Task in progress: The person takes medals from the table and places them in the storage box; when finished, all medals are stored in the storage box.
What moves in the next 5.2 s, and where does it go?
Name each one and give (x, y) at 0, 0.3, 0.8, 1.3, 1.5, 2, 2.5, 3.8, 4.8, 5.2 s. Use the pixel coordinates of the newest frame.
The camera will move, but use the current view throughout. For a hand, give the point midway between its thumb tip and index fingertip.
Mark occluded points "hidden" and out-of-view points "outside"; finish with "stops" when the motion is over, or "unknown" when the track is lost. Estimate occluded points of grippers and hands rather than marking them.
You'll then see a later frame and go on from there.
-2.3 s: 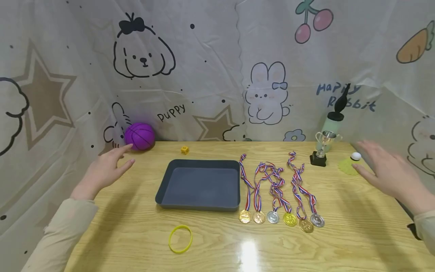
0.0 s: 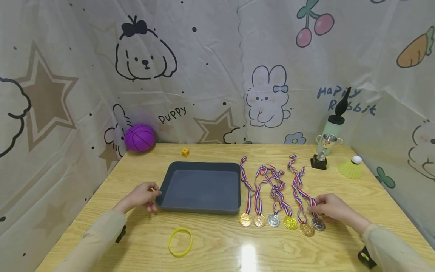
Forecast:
silver medal with striped ribbon: (319, 223) (319, 223) (318, 220) (312, 209) (312, 197) (307, 159) (268, 141) (228, 179) (228, 204) (228, 205)
right hand: (308, 207) (309, 208) (311, 205) (308, 195) (308, 183) (303, 144) (266, 127) (228, 167) (226, 192) (228, 193)

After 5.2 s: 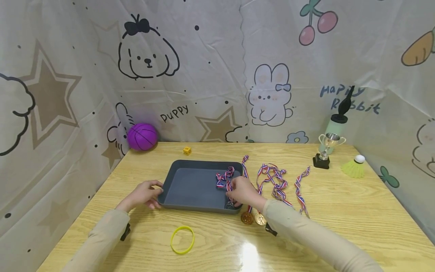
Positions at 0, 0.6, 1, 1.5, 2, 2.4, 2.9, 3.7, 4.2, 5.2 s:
bronze medal with striped ribbon: (299, 193) (299, 193) (299, 193) (299, 193) (299, 193) (299, 193) (299, 193) (310, 230) (311, 228) (308, 220)
right hand: (230, 192) (231, 190) (232, 192) (230, 192) (256, 184) (296, 191) (299, 204) (300, 206) (301, 203) (298, 193)

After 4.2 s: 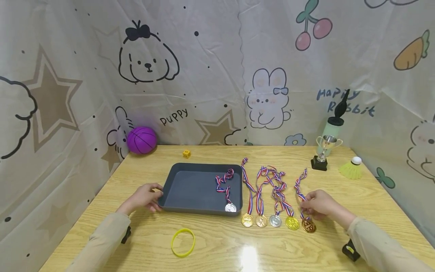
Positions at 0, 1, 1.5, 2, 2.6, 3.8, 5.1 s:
bronze medal with striped ribbon: (309, 224) (305, 216) (300, 204) (299, 201) (297, 197) (239, 163) (219, 207)
right hand: (300, 204) (297, 194) (297, 187) (297, 183) (295, 176) (239, 142) (218, 189)

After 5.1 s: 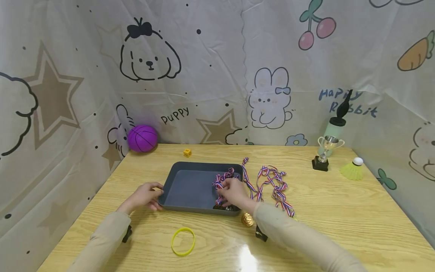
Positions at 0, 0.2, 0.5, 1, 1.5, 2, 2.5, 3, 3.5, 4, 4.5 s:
right hand: (218, 189) (218, 189) (219, 187) (219, 189) (219, 190) (220, 191) (222, 190) (260, 182) (290, 197) (288, 206) (287, 208)

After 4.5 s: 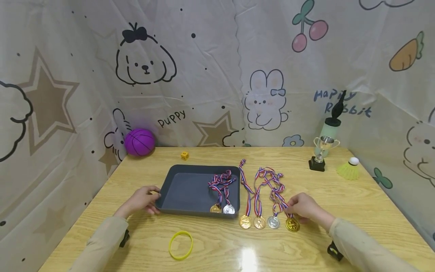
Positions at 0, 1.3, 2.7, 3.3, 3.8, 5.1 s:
gold medal with striped ribbon: (292, 224) (292, 200) (301, 175) (304, 176) (312, 165) (293, 173)
silver medal with striped ribbon: (273, 222) (274, 218) (275, 214) (272, 207) (275, 199) (267, 207)
right hand: (285, 209) (286, 186) (291, 159) (290, 158) (295, 146) (278, 156)

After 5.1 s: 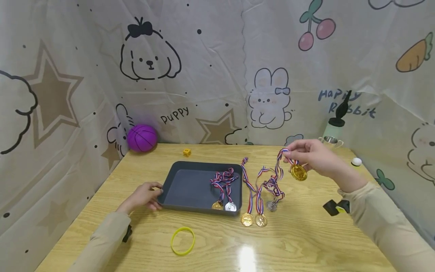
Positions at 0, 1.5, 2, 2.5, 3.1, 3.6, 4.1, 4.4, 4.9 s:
gold medal with striped ribbon: (298, 172) (313, 164) (295, 179) (263, 159) (217, 154) (205, 184) (205, 201) stops
right hand: (282, 154) (297, 145) (280, 162) (256, 144) (216, 140) (205, 168) (204, 185) (204, 190) (206, 190)

